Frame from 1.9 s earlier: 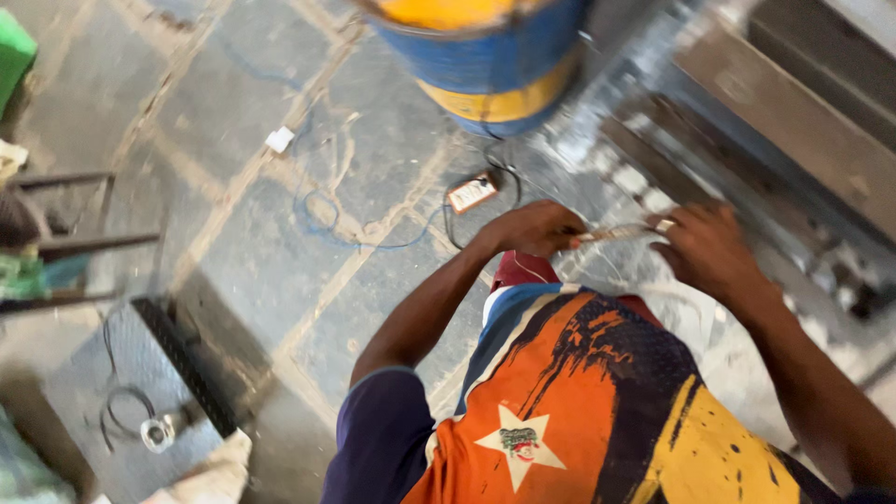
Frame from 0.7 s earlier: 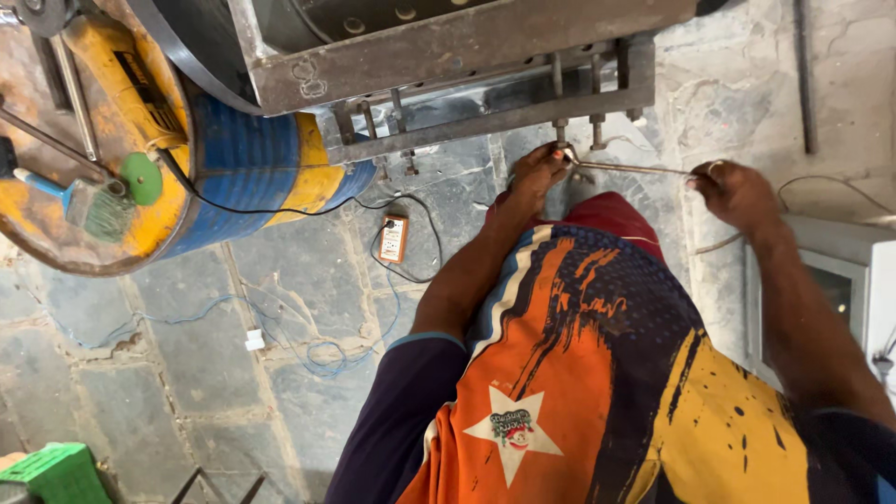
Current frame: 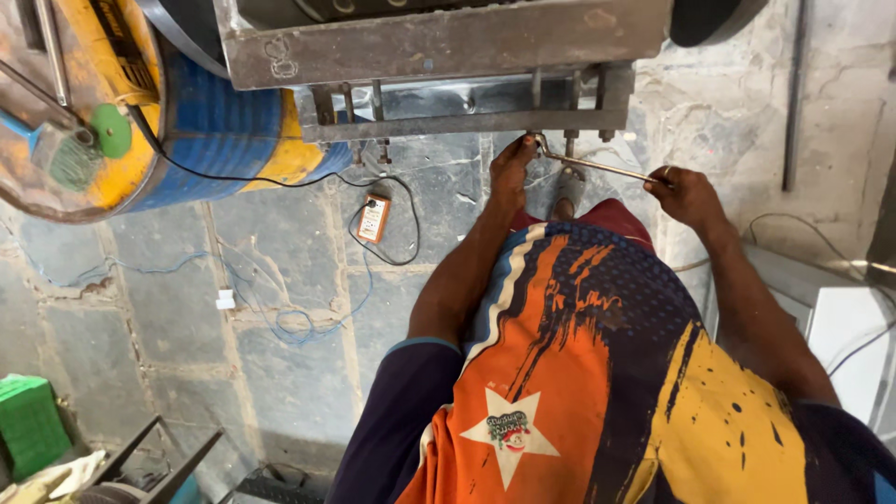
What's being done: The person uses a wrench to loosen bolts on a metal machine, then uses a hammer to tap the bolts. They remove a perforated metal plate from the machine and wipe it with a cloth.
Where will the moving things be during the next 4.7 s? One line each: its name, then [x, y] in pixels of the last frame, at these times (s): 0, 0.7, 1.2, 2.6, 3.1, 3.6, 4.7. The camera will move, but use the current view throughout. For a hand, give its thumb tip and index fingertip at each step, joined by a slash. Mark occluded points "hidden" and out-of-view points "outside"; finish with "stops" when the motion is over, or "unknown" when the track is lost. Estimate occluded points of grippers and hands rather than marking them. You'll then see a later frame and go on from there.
silver offset ring wrench: [602, 167] [613, 182] [622, 185] [610, 191] [612, 191] [617, 191] [516, 209]
long steel hex bolt: [536, 132] [552, 142] [556, 143] [553, 147] [552, 148] [559, 142] [433, 245]
left hand: [532, 138]/[532, 133] [549, 150]/[545, 144] [556, 149]/[553, 146] [549, 153]/[542, 147] [552, 149]/[550, 145] [560, 141]/[552, 143] [496, 189]/[503, 175]
right hand: [647, 184]/[651, 181] [654, 203]/[660, 199] [660, 208]/[668, 206] [658, 207]/[665, 242] [656, 207]/[673, 236] [658, 209]/[676, 235] [500, 205]/[472, 227]

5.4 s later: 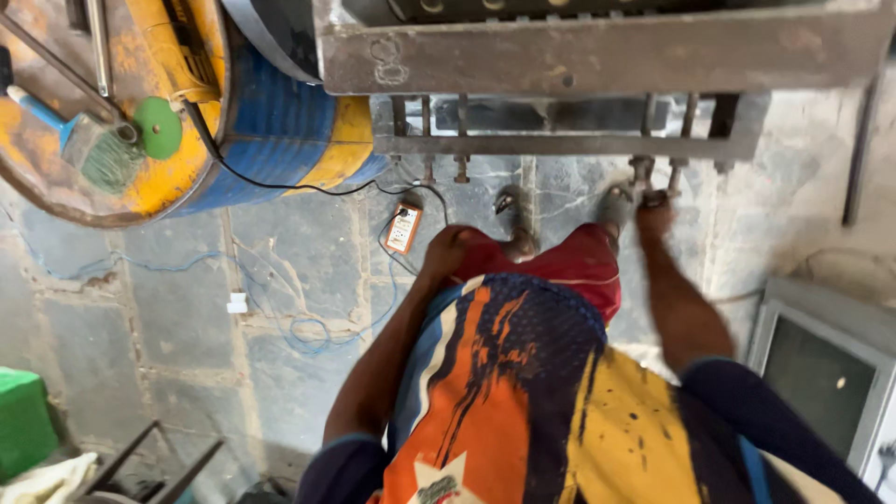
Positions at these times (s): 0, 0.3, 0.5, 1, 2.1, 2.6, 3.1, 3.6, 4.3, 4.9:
silver offset ring wrench: [647, 193] [658, 197] [643, 202] [659, 211] [733, 226] [720, 234] [608, 190] [574, 162] [540, 152] [555, 169]
long steel hex bolt: [643, 162] [637, 163] [626, 155] [626, 147] [668, 144] stops
long steel hex bolt: [462, 167] [462, 167] [462, 167] [462, 167] [462, 167] [462, 167] [462, 167] [499, 127] [482, 113] [509, 127]
left hand: [464, 237]/[466, 228] [599, 198]/[592, 175] [634, 173]/[625, 168] [631, 162]/[621, 167] [670, 192]/[669, 181] [653, 197]/[654, 187] [550, 175]/[544, 164] [518, 145]/[513, 139] [508, 131]/[502, 127] [517, 141]/[502, 142]
right hand: [639, 185]/[642, 184] [678, 208]/[679, 205] [654, 214]/[658, 196] [685, 232]/[688, 229] [773, 250]/[780, 256] [767, 259]/[756, 255] [656, 203]/[648, 197] [615, 169]/[610, 164] [569, 166]/[566, 156] [567, 182]/[575, 185]

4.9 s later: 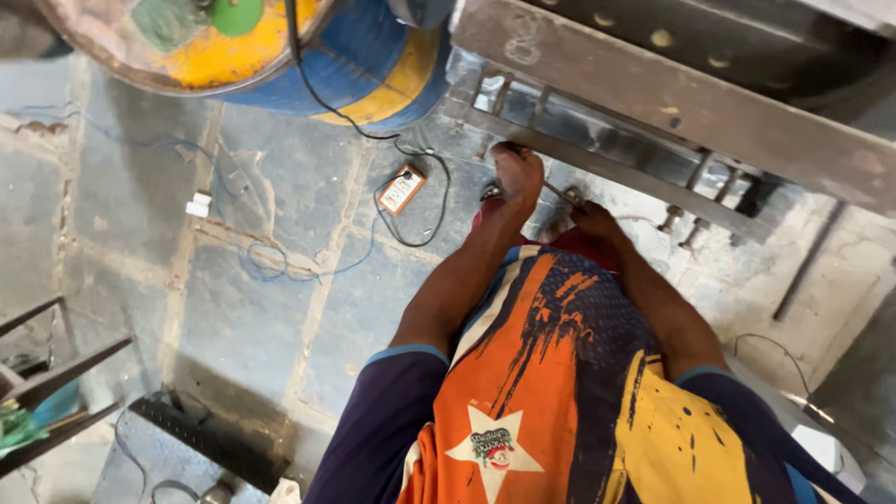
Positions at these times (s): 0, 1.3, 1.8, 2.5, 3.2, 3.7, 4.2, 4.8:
silver offset ring wrench: [553, 190] [558, 200] [491, 191] [441, 166] [550, 185] [513, 181] [504, 183] [565, 183]
long steel hex bolt: [526, 141] [513, 148] [508, 151] [502, 141] [493, 139] [494, 133] [501, 128] [494, 137]
left hand: [522, 152]/[506, 149] [504, 145]/[509, 146] [508, 147]/[515, 146] [484, 148]/[499, 149] [498, 152]/[487, 141] [484, 134]/[497, 135] [489, 136]/[498, 139] [494, 132]/[497, 143]
right hand: [562, 207]/[569, 211] [603, 224]/[594, 242] [487, 213]/[464, 225] [389, 170]/[362, 193] [606, 196]/[595, 201] [533, 199]/[526, 218] [534, 213]/[510, 222] [627, 209]/[628, 218]

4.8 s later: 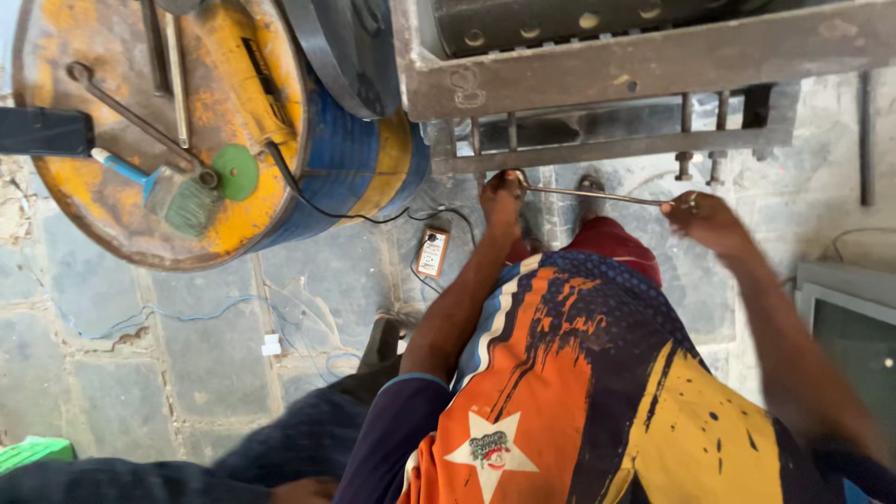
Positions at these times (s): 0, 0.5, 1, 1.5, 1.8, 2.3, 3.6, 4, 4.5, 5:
silver offset ring wrench: [595, 195] [510, 216] [585, 204] [575, 208] [567, 208] [584, 198] [666, 225] [632, 218] [614, 227] [614, 210]
long steel hex bolt: [683, 162] [683, 162] [683, 162] [683, 162] [683, 162] [683, 162] [683, 162] [552, 174] [538, 177] [546, 180]
long steel hex bolt: [512, 171] [508, 168] [506, 168] [505, 168] [501, 174] [516, 158] [403, 204] stops
left hand: [511, 166]/[518, 175] [497, 172]/[511, 173] [510, 190]/[499, 175] [503, 189]/[497, 176] [496, 199]/[495, 185] [513, 187]/[518, 167] [611, 185]/[603, 174] [558, 169]/[567, 177] [537, 180]/[544, 170] [548, 203]/[543, 191]
right hand: [666, 204]/[671, 212] [496, 241]/[498, 266] [653, 227]/[669, 227] [629, 230]/[634, 220] [622, 223]/[626, 217] [640, 222]/[647, 217] [723, 250]/[723, 244] [683, 240]/[680, 236] [669, 241]/[665, 236] [670, 218]/[669, 213]

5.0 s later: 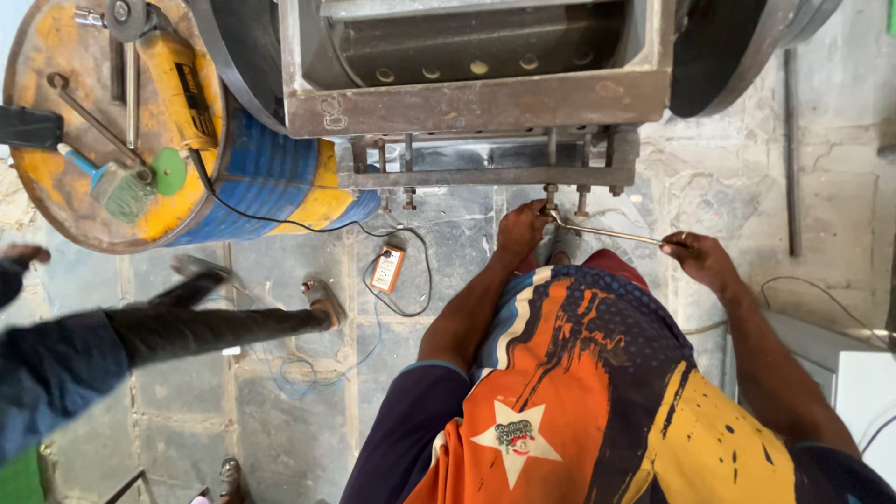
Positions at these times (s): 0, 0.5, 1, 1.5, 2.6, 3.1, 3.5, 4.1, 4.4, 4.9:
silver offset ring wrench: [610, 232] [627, 242] [600, 227] [565, 235] [604, 221] [588, 226] [531, 230] [486, 198] [510, 213] [528, 212]
long steel hex bolt: [550, 195] [563, 200] [605, 185] [629, 202] [608, 175] [576, 172] stops
long steel hex bolt: [409, 197] [409, 197] [409, 197] [409, 197] [463, 171] [456, 165] [456, 165] [451, 165] [459, 168] [466, 164]
left hand: [549, 218]/[545, 205] [560, 215]/[554, 212] [588, 212]/[590, 196] [442, 274]/[444, 271] [468, 180]/[465, 189] [503, 218]/[505, 214] [515, 227]/[516, 216] [461, 187]/[456, 174] [465, 185]/[462, 182] [469, 182]/[463, 181]
right hand: [661, 247]/[660, 243] [679, 258]/[678, 262] [614, 236]/[598, 248] [509, 217]/[501, 226] [586, 220]/[591, 221] [590, 219]/[583, 207] [546, 247]/[543, 238] [518, 212]/[505, 201] [536, 232]/[546, 228] [568, 228]/[563, 237]

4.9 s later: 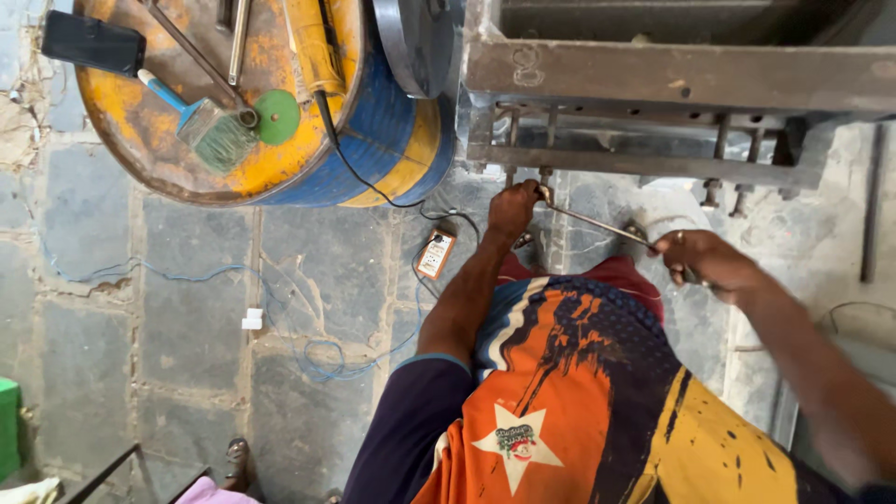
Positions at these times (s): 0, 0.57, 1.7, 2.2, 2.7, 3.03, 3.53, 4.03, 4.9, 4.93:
silver offset ring wrench: [609, 228] [475, 238] [669, 235] [690, 261] [638, 209] [610, 210] [592, 196] [587, 189] [464, 65] [464, 70]
long steel hex bolt: [545, 176] [548, 197] [538, 176] [512, 183] [516, 174] [522, 184] [522, 181] [527, 182] hidden hidden
left hand: [540, 195]/[533, 192] [486, 265]/[480, 266] [524, 175]/[544, 184] [498, 195]/[520, 201] [513, 187]/[529, 188] [513, 182]/[527, 195] [510, 175]/[526, 191] [577, 185]/[594, 185] [480, 98]/[480, 73] [475, 96]/[474, 71]
right hand: [660, 250]/[651, 257] [402, 239]/[395, 253] [693, 241]/[682, 250] [715, 275]/[702, 298] [693, 261]/[675, 263] [667, 266]/[647, 261] [641, 252]/[620, 247] [624, 252]/[607, 239] [525, 102]/[516, 91] [511, 104]/[502, 91]

